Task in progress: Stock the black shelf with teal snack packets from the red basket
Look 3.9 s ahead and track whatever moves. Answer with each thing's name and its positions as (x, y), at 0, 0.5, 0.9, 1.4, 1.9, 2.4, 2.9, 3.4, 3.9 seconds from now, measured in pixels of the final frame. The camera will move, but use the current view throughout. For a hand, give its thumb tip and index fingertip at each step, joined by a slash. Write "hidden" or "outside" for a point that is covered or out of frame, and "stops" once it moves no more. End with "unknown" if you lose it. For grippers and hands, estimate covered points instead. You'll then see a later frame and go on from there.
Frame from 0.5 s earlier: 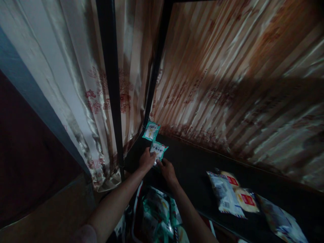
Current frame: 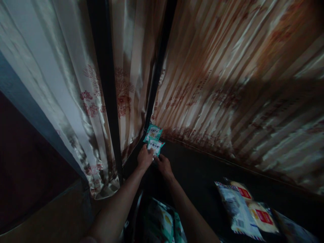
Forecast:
teal snack packet: (155, 148) (153, 143) (153, 138) (153, 137) (151, 136) (151, 138) (150, 140) stops
left hand: (151, 149)/(147, 144) (150, 149)/(148, 140) (149, 145)/(148, 137) (149, 145)/(148, 137) (149, 145)/(147, 137) (149, 146)/(147, 137) (152, 153)/(152, 146) (158, 174)/(162, 169) (160, 195)/(166, 189)
right hand: (155, 156)/(154, 158) (154, 150)/(153, 152) (152, 146)/(152, 148) (152, 145)/(152, 146) (151, 144)/(155, 141) (152, 146)/(156, 141) (156, 155)/(158, 150) (163, 176)/(161, 170) (167, 197)/(163, 189)

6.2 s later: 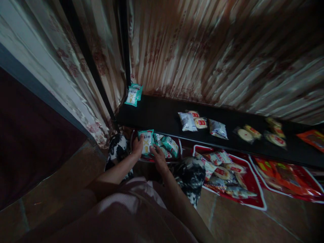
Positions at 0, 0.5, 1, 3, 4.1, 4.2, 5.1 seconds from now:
teal snack packet: (146, 142) (147, 142) (148, 142) (145, 145) (148, 144) (148, 145) (154, 140)
left hand: (143, 134)/(144, 137) (143, 133)/(144, 136) (142, 135)/(143, 138) (141, 135)/(147, 139) (147, 139)/(146, 137) (147, 139)/(146, 137) (150, 142)/(146, 138)

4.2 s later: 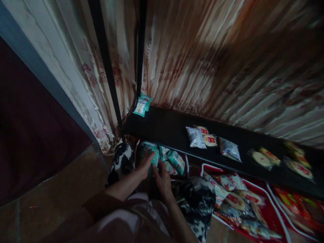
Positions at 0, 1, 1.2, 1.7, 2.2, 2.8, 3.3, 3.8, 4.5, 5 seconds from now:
teal snack packet: (153, 158) (160, 154) (157, 148) (151, 132) (145, 122) (143, 114) (141, 109) (139, 108) stops
left hand: (153, 152)/(152, 149) (155, 156)/(151, 150) (153, 151)/(149, 146) (147, 137)/(144, 132) (142, 127)/(140, 123) (141, 121)/(138, 117) (139, 117)/(137, 112) (138, 117)/(135, 110) stops

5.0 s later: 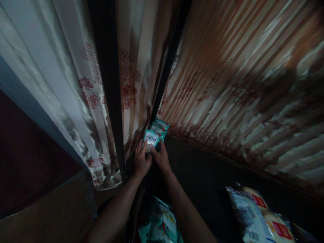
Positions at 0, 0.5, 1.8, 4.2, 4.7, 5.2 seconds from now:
left hand: (148, 154)/(147, 141) (148, 154)/(147, 140) (156, 193)/(163, 194) (154, 237)/(148, 213) outside/(153, 228) outside/(158, 240)
right hand: (151, 145)/(160, 138) (153, 140)/(158, 135) (176, 204)/(171, 192) outside outside outside

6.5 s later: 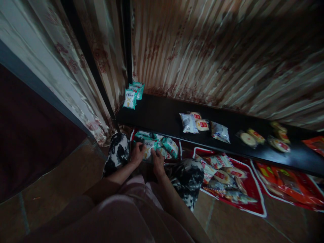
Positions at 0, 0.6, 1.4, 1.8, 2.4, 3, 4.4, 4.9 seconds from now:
right hand: (153, 149)/(151, 149) (151, 148)/(155, 147) (148, 152)/(148, 146) (150, 154)/(147, 150) (153, 151)/(153, 148) (153, 152)/(153, 148) (145, 153)/(151, 144) (151, 149)/(155, 142)

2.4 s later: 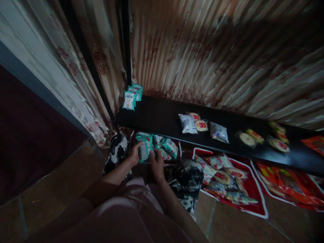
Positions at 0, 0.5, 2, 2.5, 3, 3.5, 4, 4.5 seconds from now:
teal snack packet: (144, 148) (145, 149) (147, 147) (150, 143) (149, 138) (144, 132) (139, 122) (136, 115)
left hand: (143, 141)/(146, 141) (142, 141)/(146, 142) (149, 141)/(144, 138) (146, 143)/(144, 139) (147, 140)/(144, 139) (142, 134)/(140, 132) (136, 127)/(132, 123) (133, 118)/(130, 115)
right hand: (153, 152)/(152, 149) (153, 153)/(152, 149) (144, 154)/(151, 145) (151, 150)/(154, 142) (151, 146)/(153, 142) (144, 139)/(145, 138) (139, 131)/(140, 129) (136, 122)/(136, 119)

